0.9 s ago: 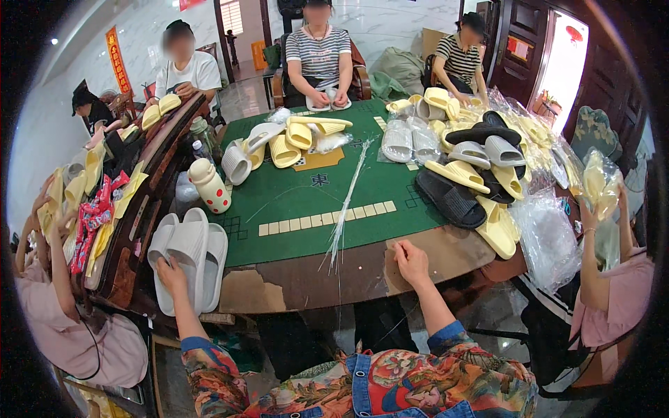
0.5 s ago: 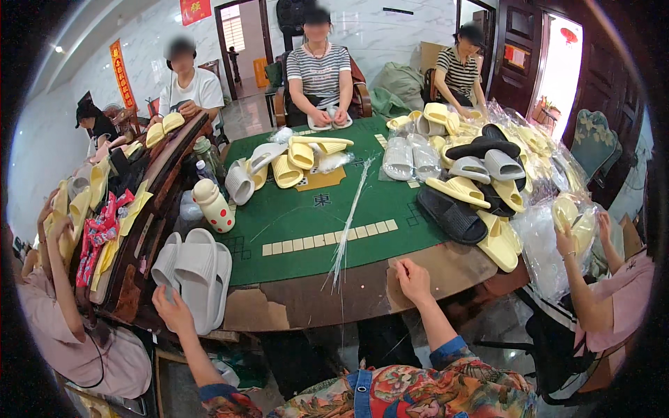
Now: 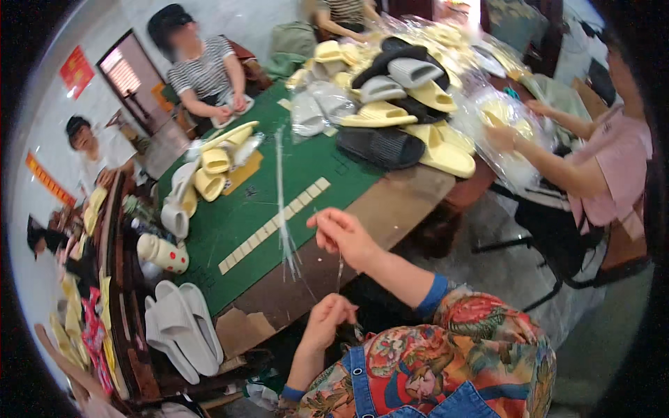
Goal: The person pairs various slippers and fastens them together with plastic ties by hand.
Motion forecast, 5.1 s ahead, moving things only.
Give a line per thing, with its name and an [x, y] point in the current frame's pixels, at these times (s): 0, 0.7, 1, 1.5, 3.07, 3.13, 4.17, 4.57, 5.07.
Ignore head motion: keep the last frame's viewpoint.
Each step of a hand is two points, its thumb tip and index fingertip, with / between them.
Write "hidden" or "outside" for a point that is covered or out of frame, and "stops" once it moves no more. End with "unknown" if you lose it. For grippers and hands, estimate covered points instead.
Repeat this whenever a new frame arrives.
black slipper: [398, 45] [398, 45] [398, 45] [413, 45] [253, 250] [258, 251] [255, 280] stops
black slipper: [392, 61] [392, 61] [392, 61] [395, 62] [282, 263] [289, 261] [251, 290] stops
left hand: [339, 300]/[347, 302] [253, 298]/[255, 297] [253, 298]/[254, 298] [253, 309]/[256, 309] [248, 269]/[240, 270] [255, 273]/[246, 272] [321, 234]/[316, 227] [355, 252]/[355, 246] [360, 232]/[362, 225]
right hand: [324, 220]/[313, 228] [445, 69]/[443, 72] [448, 63]/[452, 69] [433, 50]/[432, 48] [305, 245]/[309, 208] [309, 236]/[309, 205] [309, 196]/[303, 204] [379, 224]/[373, 232] [395, 255]/[387, 261]

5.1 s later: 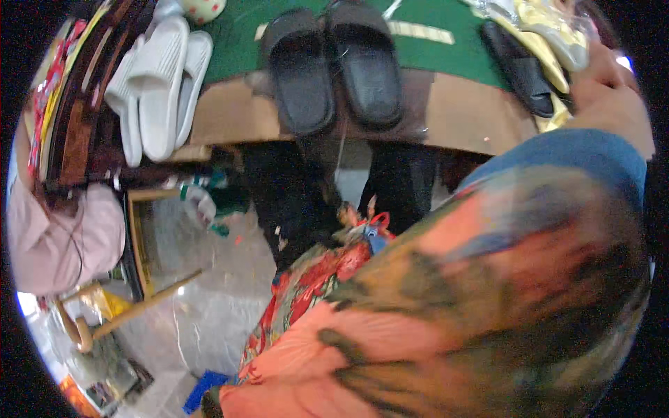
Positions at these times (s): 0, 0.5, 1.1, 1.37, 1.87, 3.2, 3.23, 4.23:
black slipper: [299, 71] [299, 71] [288, 54] [270, 52] [270, 58] [277, 65] stops
black slipper: [365, 63] [365, 63] [365, 63] [365, 63] [365, 63] [365, 63] [365, 63] [346, 53]
thin clear plastic tie: hidden [513, 46] [378, 33] hidden hidden [333, 55] [332, 56] [328, 4]
left hand: [541, 116]/[544, 112] [414, 104]/[410, 97] [328, 53]/[306, 49] [307, 59]/[294, 55] [306, 65]/[293, 56] [320, 100]/[320, 87] [320, 100]/[321, 87] [350, 71]/[348, 55]
right hand: [465, 159]/[453, 157] [508, 48]/[490, 43] [389, 40]/[385, 36] [408, 17]/[398, 17] [324, 24]/[330, 20] unknown

